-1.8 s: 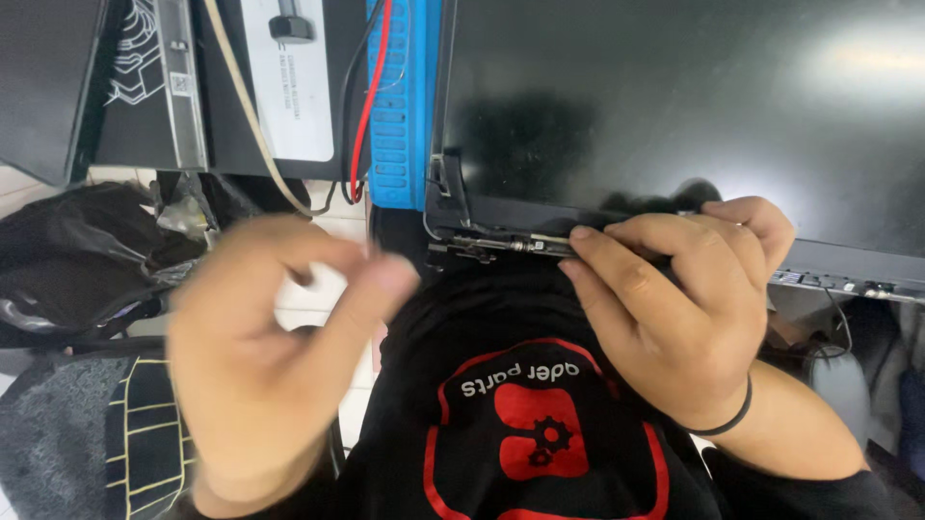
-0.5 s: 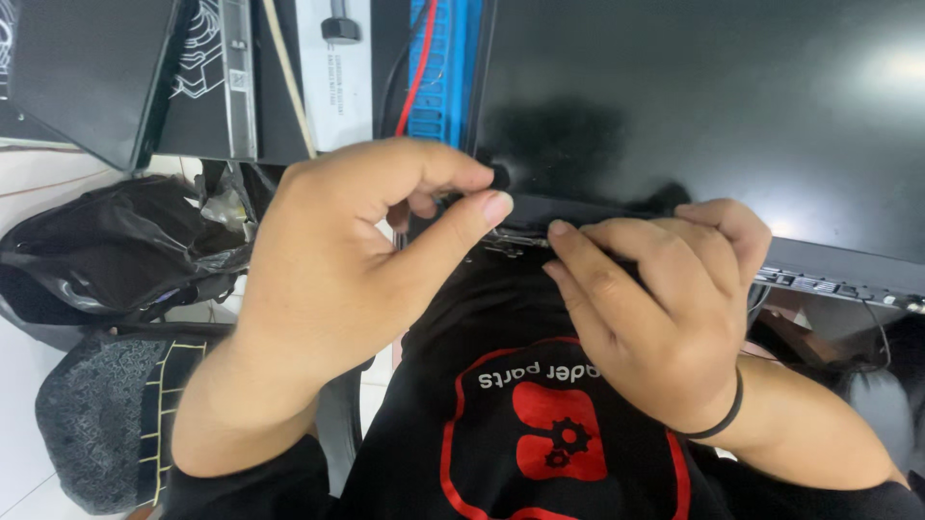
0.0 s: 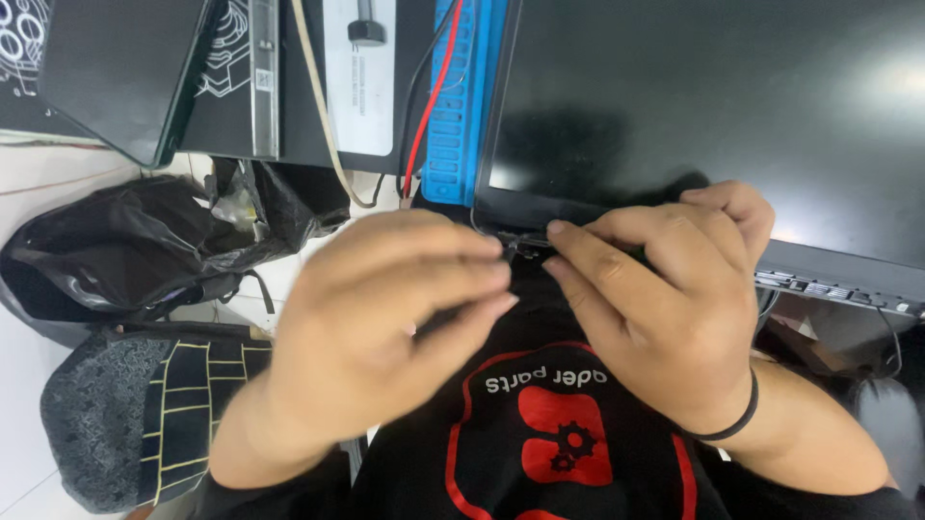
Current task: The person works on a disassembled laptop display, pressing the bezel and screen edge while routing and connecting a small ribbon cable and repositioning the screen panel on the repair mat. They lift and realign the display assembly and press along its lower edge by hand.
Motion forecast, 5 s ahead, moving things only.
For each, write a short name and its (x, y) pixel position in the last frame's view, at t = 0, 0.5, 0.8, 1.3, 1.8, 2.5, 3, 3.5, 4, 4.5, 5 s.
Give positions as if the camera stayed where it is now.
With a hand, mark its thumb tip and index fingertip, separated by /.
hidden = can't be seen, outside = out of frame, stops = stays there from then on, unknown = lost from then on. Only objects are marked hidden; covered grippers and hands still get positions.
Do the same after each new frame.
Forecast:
small black ribbon cable with connector: (501, 226) (489, 264) (495, 256) (500, 247) (489, 267) (503, 279) (511, 290) (506, 272) (522, 283) (509, 290) (505, 294)
laptop display assembly: (737, 130) (737, 128) (726, 117) (705, 101) (717, 77) (701, 84) (692, 83) (685, 89) (678, 86) (691, 88) (704, 101)
left hand: (503, 299)/(494, 268) (499, 312)/(493, 289) (505, 288)/(481, 274) (518, 250)/(475, 261) (509, 268)/(469, 279) (510, 285)/(466, 309) (519, 290)/(477, 331) (517, 270)/(489, 304) (536, 309)/(485, 293) (518, 322)/(482, 300) (507, 334)/(471, 281)
right hand: (550, 261)/(558, 233) (519, 278)/(524, 239) (528, 264)/(535, 244) (546, 257)/(546, 232) (551, 266)/(564, 226) (579, 267)/(585, 253) (570, 278)/(581, 269) (566, 268)/(568, 249) (563, 263)/(556, 234) (558, 262)/(550, 232) (623, 278)/(637, 243)

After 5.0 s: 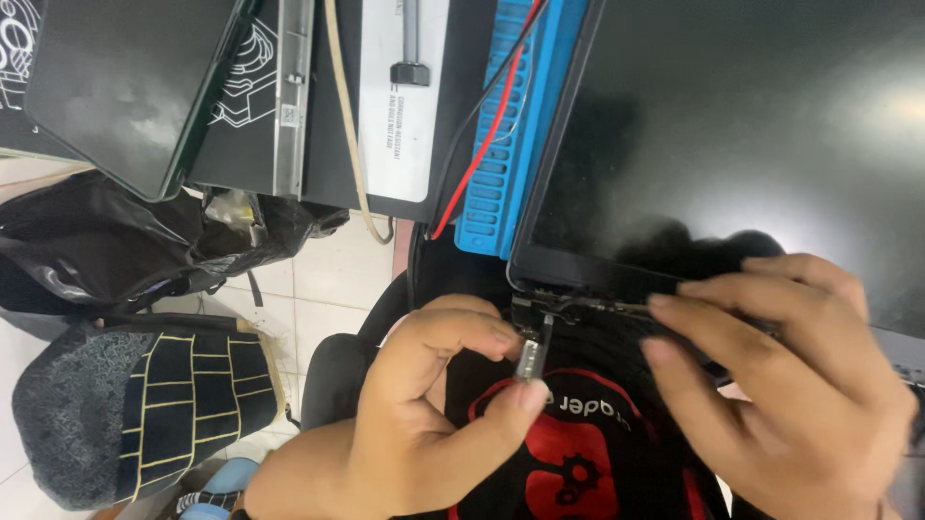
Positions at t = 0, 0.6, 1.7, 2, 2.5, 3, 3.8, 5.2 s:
small black ribbon cable with connector: (533, 354) (527, 357) (542, 366) (545, 365) (551, 363) (557, 361) (563, 372) (546, 365)
laptop display assembly: (759, 166) (806, 187) (788, 158) (774, 164) (770, 165) (773, 180) (763, 178) (810, 211)
left hand: (532, 394)/(500, 342) (523, 329)/(547, 292) (538, 331)/(567, 310) (547, 329)/(605, 274) (602, 324)/(600, 273) (569, 297)/(571, 266) (529, 369)/(544, 345) (517, 315)/(568, 309)
right hand: (654, 338)/(676, 308) (631, 344)/(645, 319) (632, 317)/(645, 313) (636, 315)/(660, 307) (626, 323)/(652, 324) (600, 336)/(618, 307) (580, 328)/(597, 307) (653, 364)/(681, 343)

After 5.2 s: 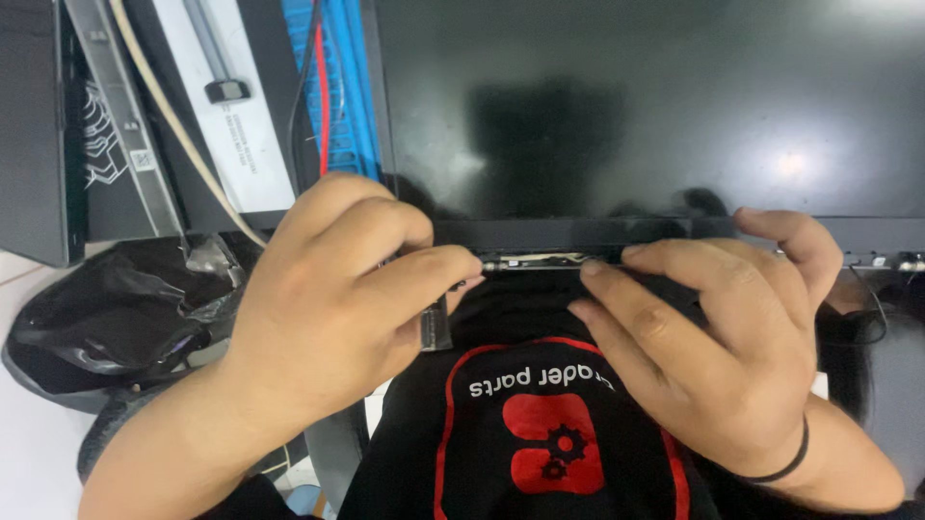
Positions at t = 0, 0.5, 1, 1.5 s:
laptop display assembly: (679, 108) (695, 102) (626, 83) (595, 49)
left hand: (428, 287)/(460, 269) (454, 292)/(461, 269) (428, 308)/(423, 274) (411, 333)/(403, 238)
right hand: (587, 305)/(599, 277) (551, 287)/(571, 263) outside outside

